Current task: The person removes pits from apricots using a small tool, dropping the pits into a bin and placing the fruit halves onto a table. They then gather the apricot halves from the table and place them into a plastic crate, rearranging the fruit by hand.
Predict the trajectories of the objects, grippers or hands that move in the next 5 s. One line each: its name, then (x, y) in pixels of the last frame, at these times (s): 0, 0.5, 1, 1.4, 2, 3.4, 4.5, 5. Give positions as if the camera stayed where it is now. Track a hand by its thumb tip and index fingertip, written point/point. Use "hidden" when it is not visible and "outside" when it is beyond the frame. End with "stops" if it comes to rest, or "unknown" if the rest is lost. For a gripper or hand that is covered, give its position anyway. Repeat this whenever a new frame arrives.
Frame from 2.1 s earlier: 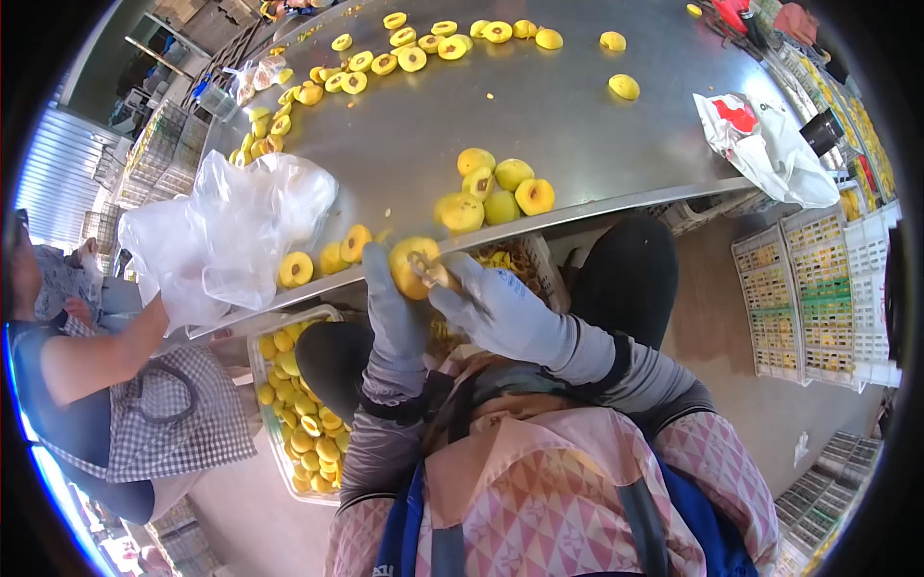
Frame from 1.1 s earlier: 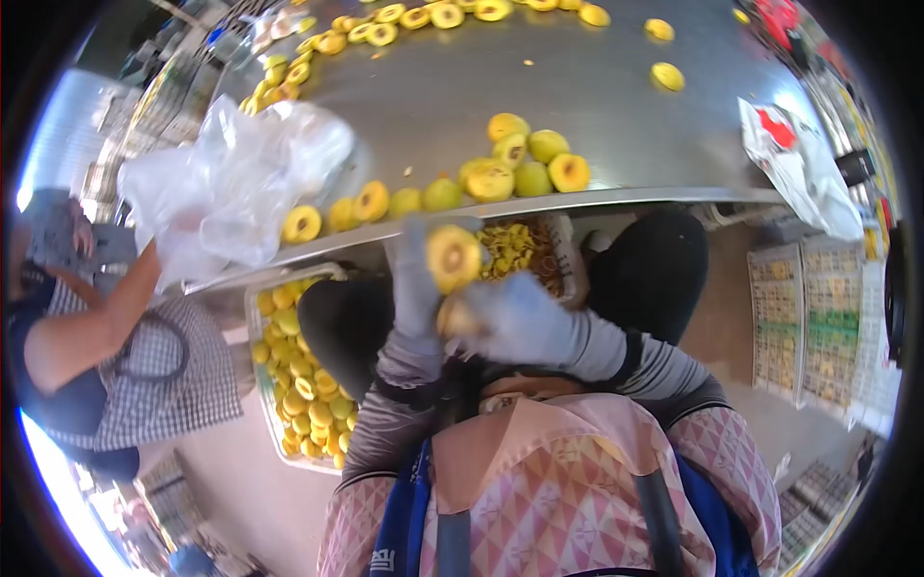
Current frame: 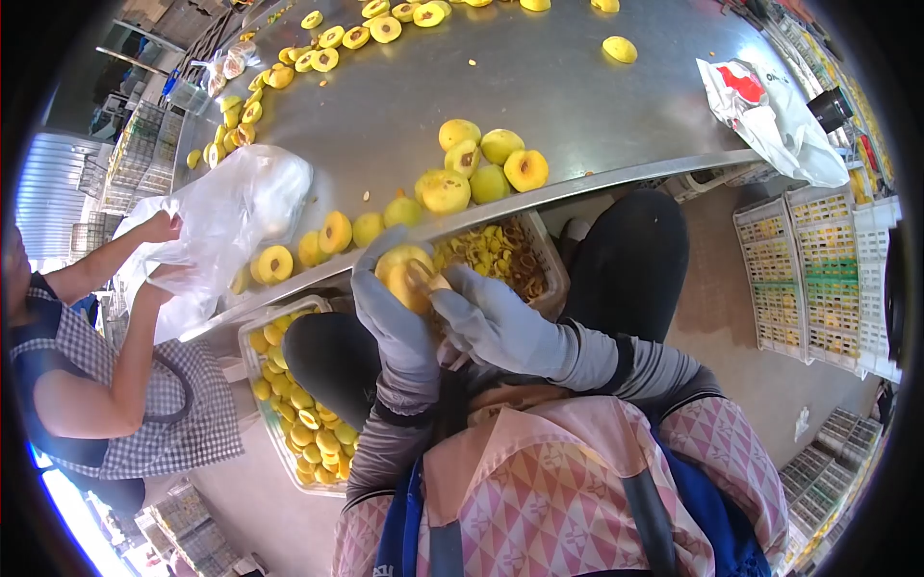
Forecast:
small pitting knife: (429, 284) (440, 297) (445, 296) (454, 307) (459, 308) (483, 302) (479, 278) (511, 275)
yellow apricot half: (407, 276) (419, 290) (426, 282) (437, 287) (440, 277) (465, 272) (393, 302) (300, 273)
left hand: (381, 265)/(390, 236) (379, 266)/(417, 255) (390, 265)/(415, 240) (398, 271)/(426, 259) (419, 262)/(429, 250) (438, 253)/(452, 243) (407, 297)/(389, 270) (320, 265)/(301, 243)
right hand: (438, 299)/(432, 309) (459, 329)/(437, 303) (450, 313)/(444, 320) (464, 323)/(461, 310) (471, 332)/(469, 305) (478, 315)/(467, 290) (481, 296)/(490, 280) (501, 286)/(508, 273)

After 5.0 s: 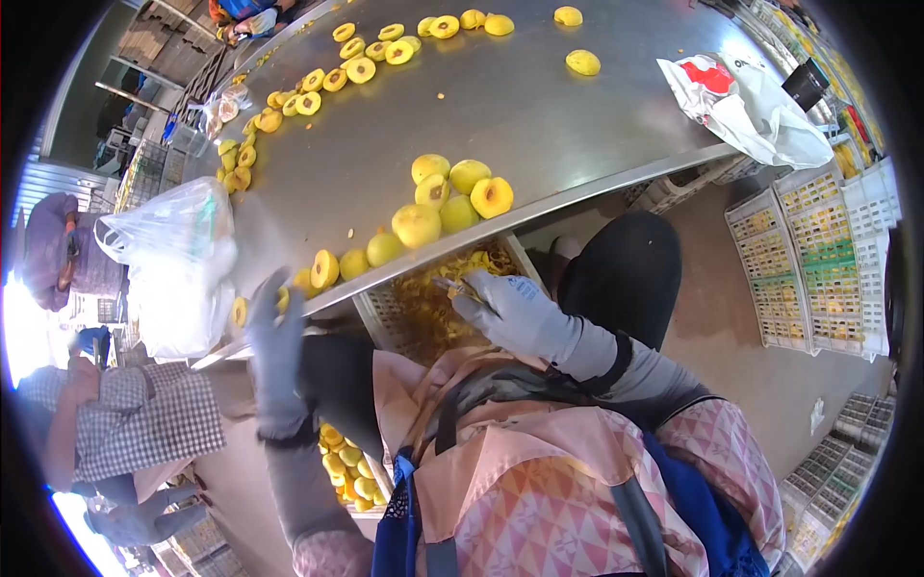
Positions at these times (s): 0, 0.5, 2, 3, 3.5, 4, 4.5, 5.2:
small pitting knife: (468, 293) (473, 233) (431, 302) (432, 303) (434, 296) (438, 307) (455, 326) (457, 317)
yellow apricot half: (432, 190) (403, 195) (419, 282) (428, 283) (427, 279) (424, 289) (434, 292) (263, 379)
left hand: (298, 292)/(282, 274) (410, 204)/(403, 192) (391, 265)/(416, 265) (412, 269)/(428, 264) (410, 278)/(417, 258) (404, 283)/(420, 271) (408, 277)/(432, 272) (269, 381)/(253, 368)
right hand: (456, 303)/(467, 292) (468, 247)/(468, 229) (441, 333)/(423, 310) (444, 328)/(442, 308) (442, 321)/(430, 307) (440, 332)/(427, 313) (445, 316)/(437, 330) (460, 329)/(464, 306)

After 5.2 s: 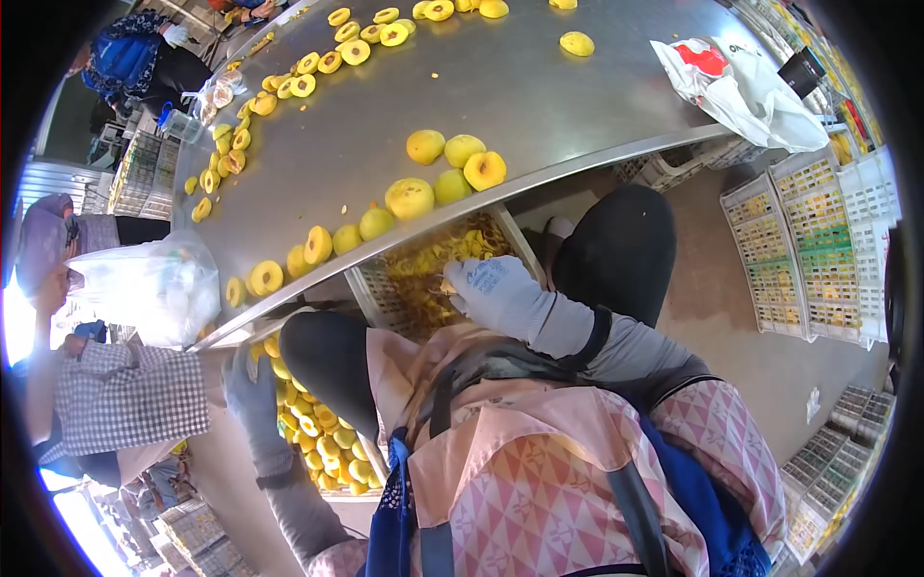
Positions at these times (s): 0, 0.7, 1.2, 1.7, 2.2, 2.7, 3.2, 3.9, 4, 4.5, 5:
small pitting knife: (449, 286) (471, 214) (432, 227) (434, 243) (438, 245) (448, 280) (444, 272) (509, 200) (507, 189) (409, 261) (405, 277)
yellow apricot half: (424, 146) (414, 129) (399, 233) (405, 242) (422, 234) (279, 377) hidden hidden hidden hidden hidden
yellow apricot half: (485, 170) (485, 170) (485, 170) (485, 170) (485, 170) (485, 170) (485, 170) (476, 162) (458, 164) (389, 269) (383, 269)
left hand: (262, 356)/(246, 343) (424, 138)/(425, 115) (366, 210)/(405, 189) (372, 205)/(416, 210) (388, 204)/(428, 209) (261, 362)/(262, 351) (304, 243)/(291, 221) (481, 167)/(477, 146) (477, 158)/(473, 148) (376, 250)/(391, 230) (342, 246)/(381, 240)
right hand: (452, 298)/(455, 275) (468, 229)/(475, 218) (429, 250)/(430, 211) (440, 266)/(441, 238) (432, 256)/(430, 266) (452, 294)/(456, 277) (446, 287)/(459, 272) (500, 211)/(496, 200) (498, 201)/(492, 190) (412, 287)/(417, 257) (406, 298)/(416, 280)

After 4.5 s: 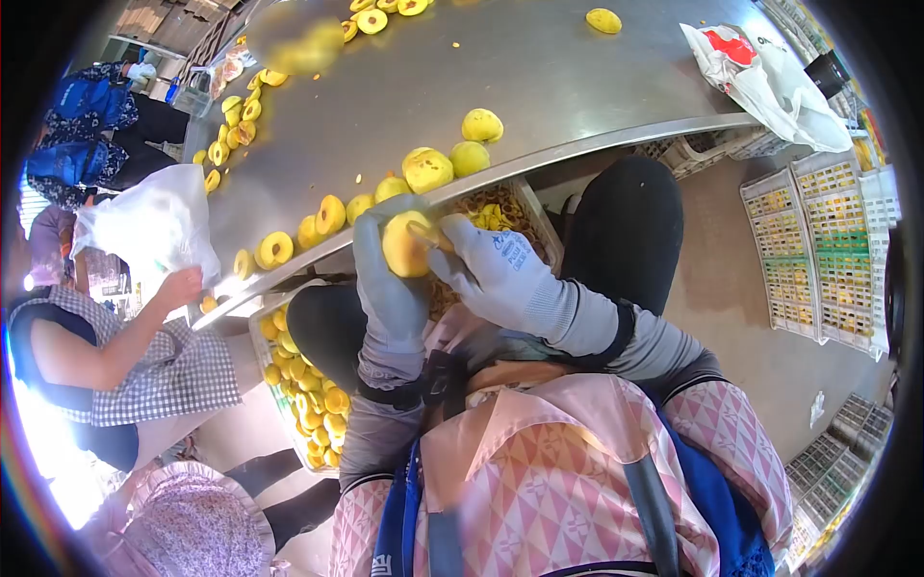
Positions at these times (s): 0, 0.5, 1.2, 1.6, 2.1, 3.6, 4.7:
small pitting knife: (432, 237) (426, 253) (432, 291) (479, 278) (448, 250) (456, 206) (459, 230)
yellow apricot half: (409, 244) (402, 244) (426, 232) (439, 240) (287, 371) hidden hidden
yellow apricot half: (482, 125) (482, 125) (482, 125) (482, 125) (482, 125) (412, 205) (441, 208)
left hand: (397, 225)/(413, 204) (360, 220)/(401, 214) (391, 210)/(418, 215) (406, 200)/(446, 209) (252, 366)/(267, 356) (408, 186)/(408, 152) (423, 185)/(451, 178)
right hand: (435, 264)/(440, 232) (427, 275)/(438, 256) (415, 277)/(409, 285) (467, 255)/(462, 287) (442, 263)/(441, 269) (461, 230)/(460, 206) (457, 245)/(463, 244)

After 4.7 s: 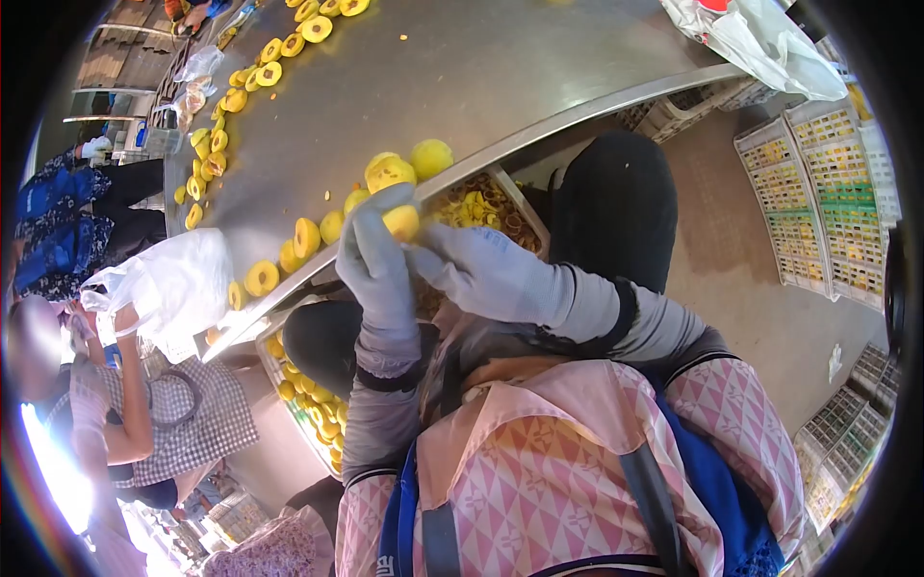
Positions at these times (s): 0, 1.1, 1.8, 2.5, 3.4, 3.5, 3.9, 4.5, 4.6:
small pitting knife: (414, 247) (449, 258) (429, 209) (405, 252) (415, 313) (408, 276) (404, 250) (407, 260) (411, 262)
yellow apricot half: (400, 221) (260, 357) hidden hidden hidden hidden hidden hidden hidden
large yellow apricot half: (390, 176) (390, 176) (373, 204) (375, 251) (374, 250) (375, 255) (385, 250) (388, 254) (391, 256)
left hand: (365, 210)/(396, 193) (264, 347)/(249, 337) (382, 234)/(345, 172) (327, 232)/(342, 192) (324, 226)/(368, 210) (316, 234)/(362, 214) (319, 240)/(373, 210) (328, 233)/(387, 215) (325, 230)/(396, 218)
right hand: (413, 265)/(423, 258) (454, 269)/(449, 242) (423, 218)/(416, 218) (412, 276)/(411, 252) (423, 333)/(428, 308) (420, 301)/(429, 282) (415, 268)/(417, 257) (413, 284)/(423, 264) (417, 286)/(426, 268)

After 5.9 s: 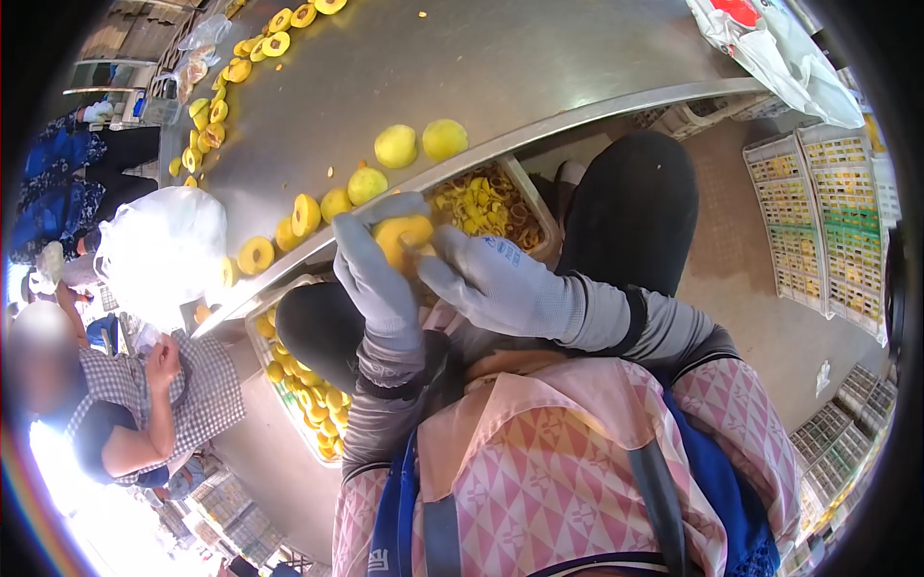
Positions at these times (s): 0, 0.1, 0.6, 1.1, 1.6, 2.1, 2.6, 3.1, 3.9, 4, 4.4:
small pitting knife: (420, 251) (423, 260) (426, 245) (437, 264) (434, 284) (437, 271) (438, 228) (464, 192) (420, 231) (422, 233) (423, 248)
greenish apricot half: (445, 140) (445, 140) (445, 140) (445, 140) (445, 140) (445, 140) (445, 140) (389, 159) (398, 221) (399, 223) (401, 233)
left hand: (339, 219)/(406, 206) (347, 215)/(414, 210) (350, 214)/(410, 191) (400, 225)/(404, 198) (356, 219)/(399, 208) (248, 409)/(265, 396) (383, 166)/(389, 125) (366, 150)/(396, 121) (375, 207)/(391, 182) (376, 207)/(394, 184) (352, 197)/(421, 196)
right hand: (427, 276)/(435, 265) (436, 278)/(435, 269) (426, 263)/(428, 271) (429, 272)/(441, 292) (422, 265)/(424, 293) (440, 282)/(453, 279) (442, 244)/(447, 236) (463, 209)/(452, 188) (433, 263)/(434, 233) (436, 265)/(434, 239) (434, 269)/(435, 252)

